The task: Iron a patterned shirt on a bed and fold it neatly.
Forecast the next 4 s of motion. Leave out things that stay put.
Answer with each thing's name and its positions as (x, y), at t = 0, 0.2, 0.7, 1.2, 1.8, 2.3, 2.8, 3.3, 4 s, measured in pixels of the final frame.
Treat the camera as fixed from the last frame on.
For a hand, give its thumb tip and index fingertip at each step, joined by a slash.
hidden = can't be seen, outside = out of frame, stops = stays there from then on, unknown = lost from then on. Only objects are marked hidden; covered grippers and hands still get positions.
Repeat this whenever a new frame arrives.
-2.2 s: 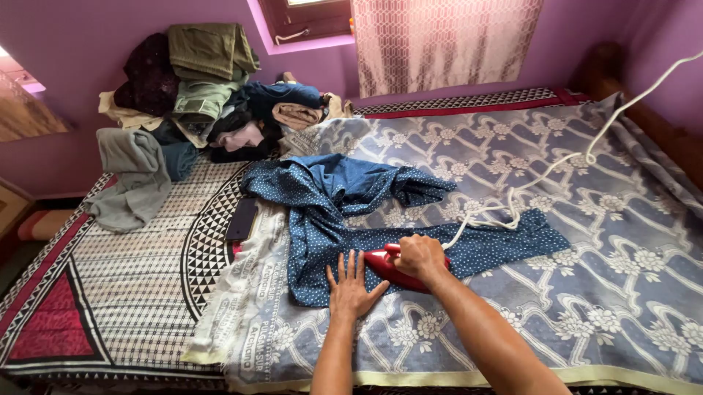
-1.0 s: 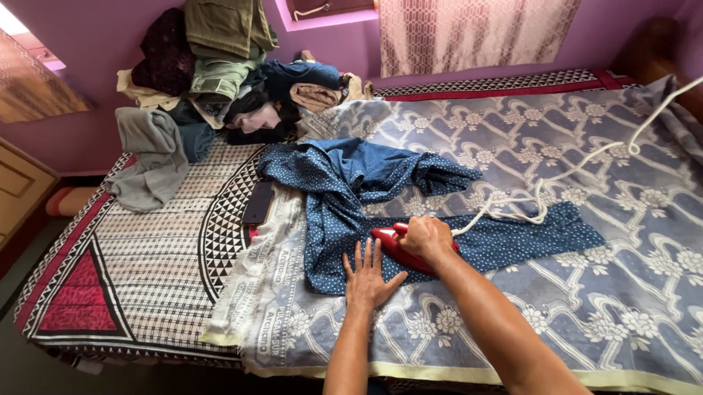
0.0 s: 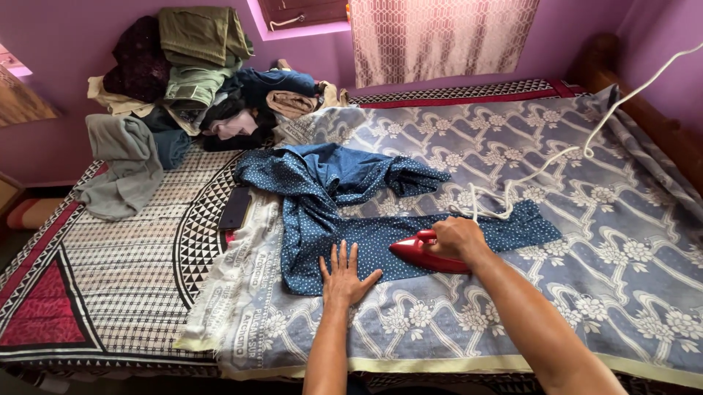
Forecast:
red clothes iron: (429, 253) (428, 255) (422, 265) (423, 252) (420, 239) (419, 241) (419, 258) (418, 260) (403, 246)
right hand: (421, 250)/(441, 239) (419, 253)/(437, 242) (417, 263)/(425, 252) (408, 244)/(429, 241) (402, 228)/(422, 225) (403, 234)/(429, 233) (412, 254)/(428, 248) (408, 258)/(422, 248) (389, 237)/(408, 232)

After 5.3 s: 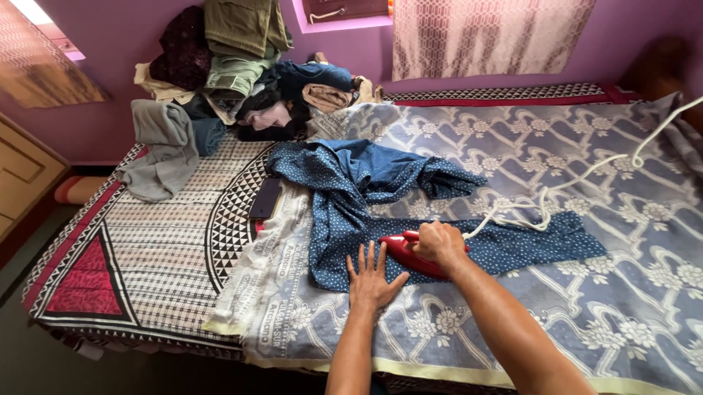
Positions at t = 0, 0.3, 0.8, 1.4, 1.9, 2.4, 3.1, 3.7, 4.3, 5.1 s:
red clothes iron: (420, 253) (426, 262) (424, 258) (416, 242) (420, 255) (423, 273) (404, 273) (402, 276) (405, 272) (470, 255)
left hand: (408, 276)/(381, 242) (408, 277)/(382, 243) (408, 275)/(382, 243) (408, 275)/(383, 245) (408, 276)/(382, 246) (386, 283)/(363, 251) (377, 285)/(352, 252) (376, 285)/(351, 253) (378, 281)/(355, 250) (387, 275)/(358, 250)
right hand: (406, 248)/(424, 239) (409, 256)/(427, 247) (407, 249)/(426, 249) (402, 230)/(420, 230) (405, 246)/(425, 246) (410, 268)/(430, 257) (395, 268)/(407, 260) (393, 274)/(408, 262) (391, 270)/(406, 256) (457, 238)/(477, 240)

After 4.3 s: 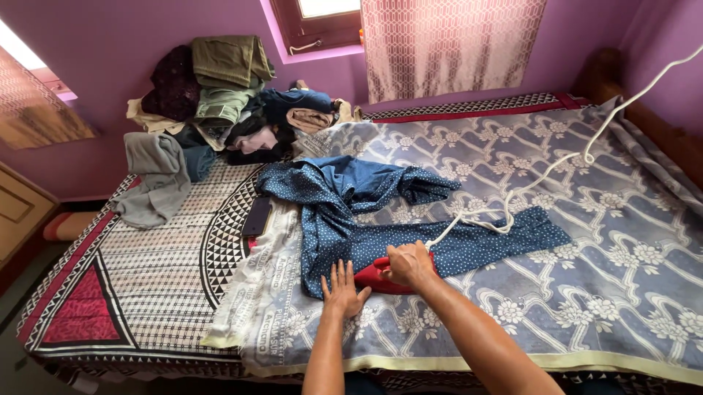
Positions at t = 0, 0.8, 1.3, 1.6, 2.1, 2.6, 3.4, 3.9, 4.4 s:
red clothes iron: (394, 275) (452, 255) (448, 253) (447, 253) (446, 252) (445, 252) (442, 265) (442, 272) (439, 262)
left hand: (370, 289)/(346, 261) (378, 281)/(348, 260) (393, 265)/(372, 244) (403, 259)/(381, 240) (409, 261)/(389, 242) (409, 261)/(389, 242) (409, 272)/(391, 251) (409, 282)/(388, 260) (406, 270)/(385, 249)
right hand: (381, 274)/(394, 260) (440, 240)/(458, 241) (435, 238)/(453, 240) (435, 237)/(452, 240) (434, 239)/(451, 238) (433, 241)/(451, 238) (436, 259)/(448, 250) (434, 265)/(447, 260) (431, 251)/(445, 246)

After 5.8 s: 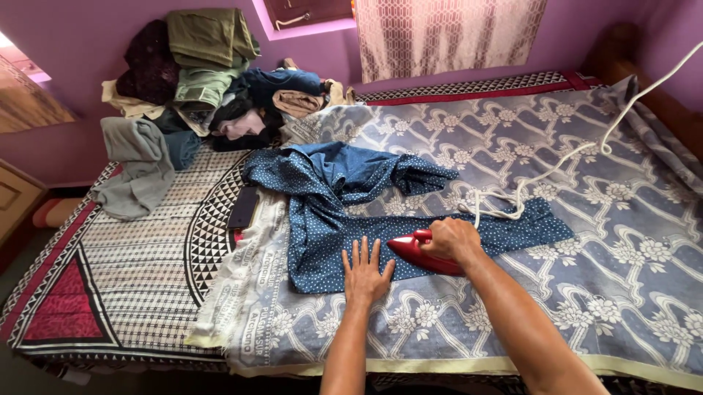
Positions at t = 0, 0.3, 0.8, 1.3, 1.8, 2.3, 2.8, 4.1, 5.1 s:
red clothes iron: (426, 253) (426, 262) (412, 251) (382, 233) (385, 242) (391, 258) (389, 260) (398, 246) (395, 243)
left hand: (392, 262)/(375, 239) (386, 271)/(373, 246) (365, 271)/(347, 245) (366, 270)/(347, 243) (366, 271)/(346, 244) (367, 269)/(346, 245) (379, 266)/(344, 244) (384, 273)/(348, 244) (385, 271)/(349, 242)
right hand: (421, 245)/(438, 242) (419, 259)/(432, 251) (404, 243)/(415, 234) (367, 225)/(385, 220) (374, 235)/(393, 230) (383, 250)/(398, 245) (381, 253)/(396, 247) (385, 236)/(403, 234) (379, 231)/(399, 229)

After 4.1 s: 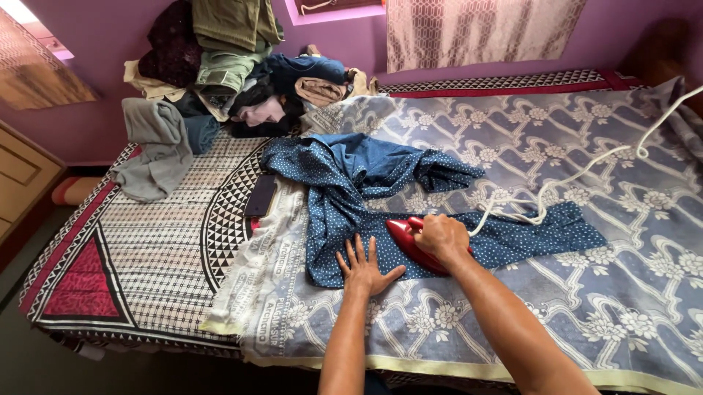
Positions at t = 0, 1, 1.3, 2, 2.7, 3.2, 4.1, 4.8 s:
red clothes iron: (423, 244) (420, 240) (417, 242) (408, 233) (412, 241) (418, 258) (419, 252) (416, 242)
right hand: (410, 232)/(428, 231) (405, 227)/(426, 226) (405, 233)/(422, 227) (393, 220)/(412, 220) (397, 231)/(416, 226) (403, 247)/(417, 244) (408, 236)/(422, 239) (400, 225)/(418, 233)

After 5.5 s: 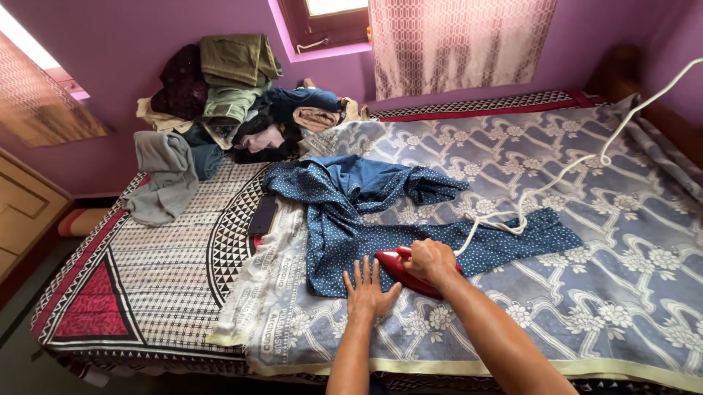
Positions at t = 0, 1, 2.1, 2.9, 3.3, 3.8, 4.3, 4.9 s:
red clothes iron: (413, 272) (413, 268) (455, 263) (506, 234) (504, 235) (475, 246) (434, 264) (474, 244)
left hand: (399, 285)/(373, 259) (399, 285)/(372, 260) (408, 268)/(379, 250) (417, 251)/(393, 232) (416, 257)/(395, 236) (384, 281)/(365, 257) (378, 286)/(358, 261) (397, 270)/(377, 248)
right hand: (399, 261)/(415, 258) (399, 255)/(414, 254) (466, 255)/(452, 246) (519, 228)/(516, 207) (525, 234)/(513, 211) (492, 238)/(476, 225) (442, 255)/(441, 251) (481, 240)/(487, 231)

